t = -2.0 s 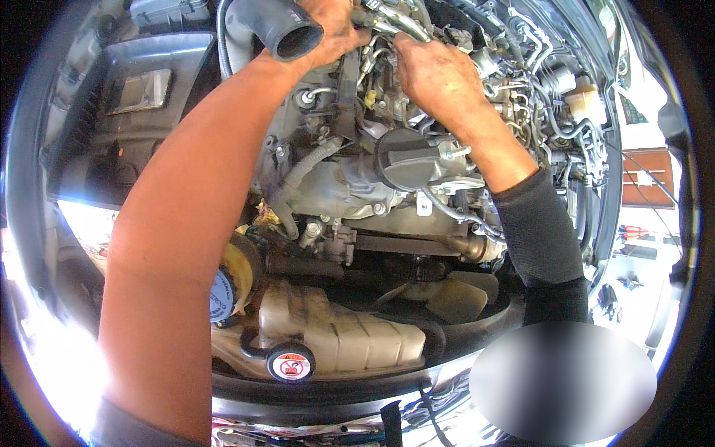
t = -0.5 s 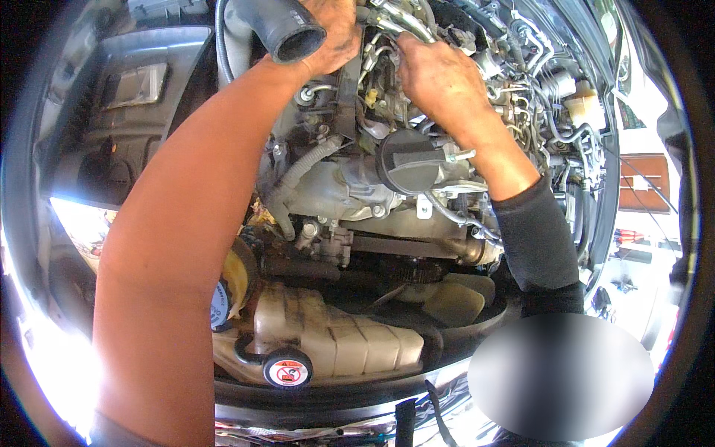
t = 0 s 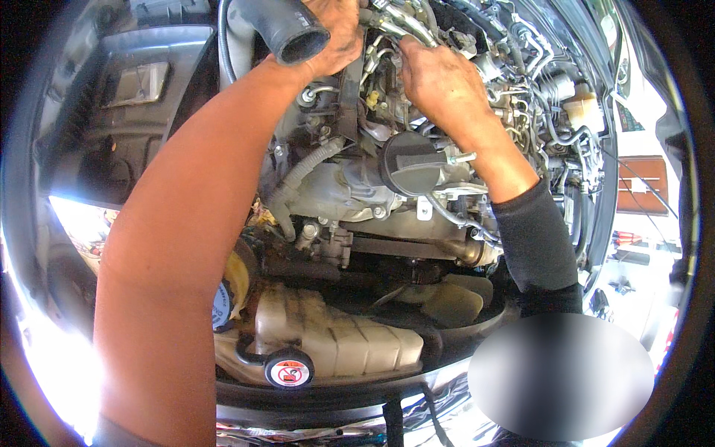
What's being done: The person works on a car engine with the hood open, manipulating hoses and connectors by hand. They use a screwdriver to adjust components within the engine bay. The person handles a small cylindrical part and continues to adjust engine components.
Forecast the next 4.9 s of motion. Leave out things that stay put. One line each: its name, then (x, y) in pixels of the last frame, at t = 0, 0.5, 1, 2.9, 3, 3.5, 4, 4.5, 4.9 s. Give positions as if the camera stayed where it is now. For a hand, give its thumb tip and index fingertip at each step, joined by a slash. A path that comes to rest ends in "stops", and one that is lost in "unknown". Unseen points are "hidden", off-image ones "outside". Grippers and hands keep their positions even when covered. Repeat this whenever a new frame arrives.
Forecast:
left hand: (351, 26)/outside (352, 29)/outside (349, 24)/outside (366, 33)/outside (368, 32)/outside (364, 30)/(351, 0) (368, 43)/(349, 6) (362, 41)/outside (372, 46)/outside
right hand: (411, 63)/(410, 55) (413, 64)/(414, 57) (412, 63)/(411, 55) (425, 80)/(430, 74) (424, 81)/(429, 75) (419, 78)/(424, 71) (410, 63)/(416, 57) stops

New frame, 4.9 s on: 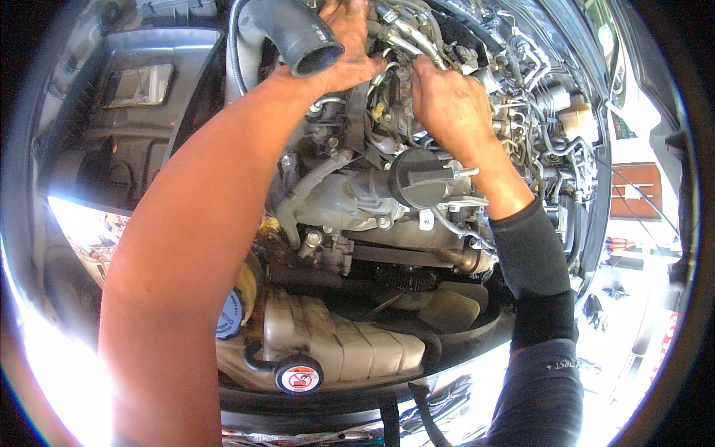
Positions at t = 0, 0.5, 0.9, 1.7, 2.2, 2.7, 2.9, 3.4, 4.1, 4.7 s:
left hand: (378, 58)/outside (375, 55)/(359, 13) (373, 52)/(361, 14) (362, 41)/(354, 13) (366, 44)/(356, 14) (363, 42)/(353, 11) (364, 44)/(357, 15) (361, 50)/(343, 5) (364, 49)/(345, 3) (365, 50)/outside

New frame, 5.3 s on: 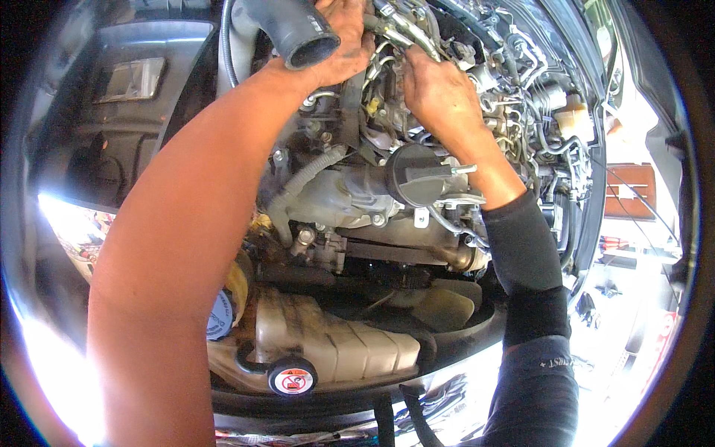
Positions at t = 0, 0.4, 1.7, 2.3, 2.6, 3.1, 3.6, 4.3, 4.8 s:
left hand: (357, 44)/outside (361, 42)/outside (358, 41)/outside (357, 42)/outside (358, 40)/outside (357, 44)/outside (364, 38)/(353, 9) (368, 68)/(369, 45) (370, 80)/(367, 55)
right hand: (410, 71)/(415, 65) (409, 71)/(413, 61) (408, 70)/(412, 65) (410, 74)/(412, 65) (407, 70)/(410, 61) (414, 76)/(416, 67) (424, 94)/(430, 87) (420, 97)/(427, 88) (426, 100)/(431, 94)

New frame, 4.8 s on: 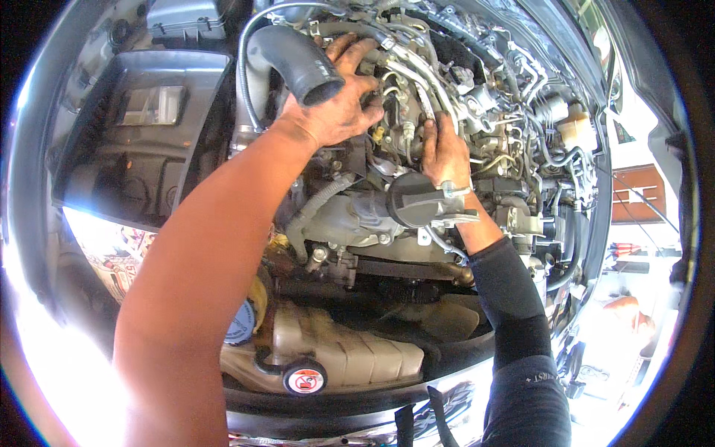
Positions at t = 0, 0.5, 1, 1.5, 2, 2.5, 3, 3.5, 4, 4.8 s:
right hand: (429, 124)/(434, 117) (431, 125)/(437, 124) (429, 124)/(433, 121) (416, 104)/(422, 101) (416, 104)/(422, 99) (416, 106)/(419, 98) stops

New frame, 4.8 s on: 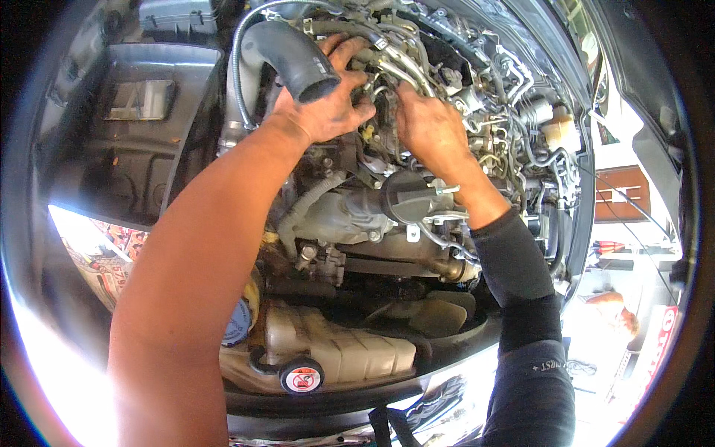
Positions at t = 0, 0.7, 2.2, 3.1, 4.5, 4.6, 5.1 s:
left hand: (362, 107)/(364, 75) (365, 105)/(361, 75) (361, 106)/(359, 78) (342, 109)/(355, 75) (329, 101)/(323, 56) (321, 103)/(317, 59) (333, 102)/(321, 62)
right hand: (402, 109)/(404, 95) (400, 106)/(403, 96) (398, 109)/(400, 97) (503, 294)/(508, 285) (480, 300)/(483, 293) (482, 299)/(486, 293) (479, 295)/(482, 287)

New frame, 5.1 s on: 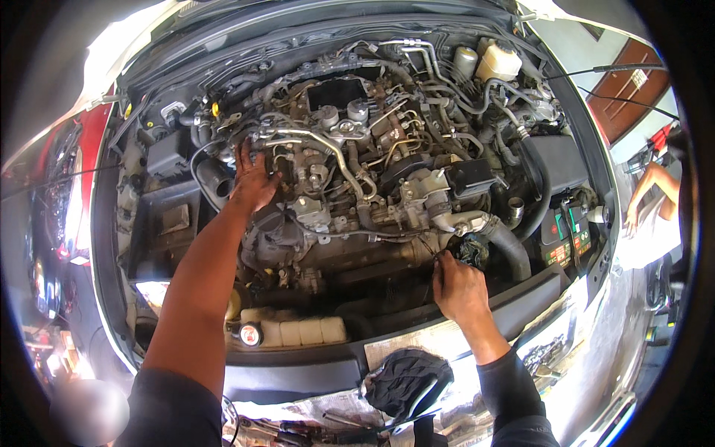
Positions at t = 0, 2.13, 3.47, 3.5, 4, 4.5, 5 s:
small dark cylindrical part: (439, 257) (276, 420) outside outside (207, 392) outside outside
left hand: (276, 174)/(259, 153) outside outside outside outside outside outside
right hand: (438, 268)/(443, 259) (262, 421)/(258, 405) outside outside (205, 398)/(207, 382) outside outside

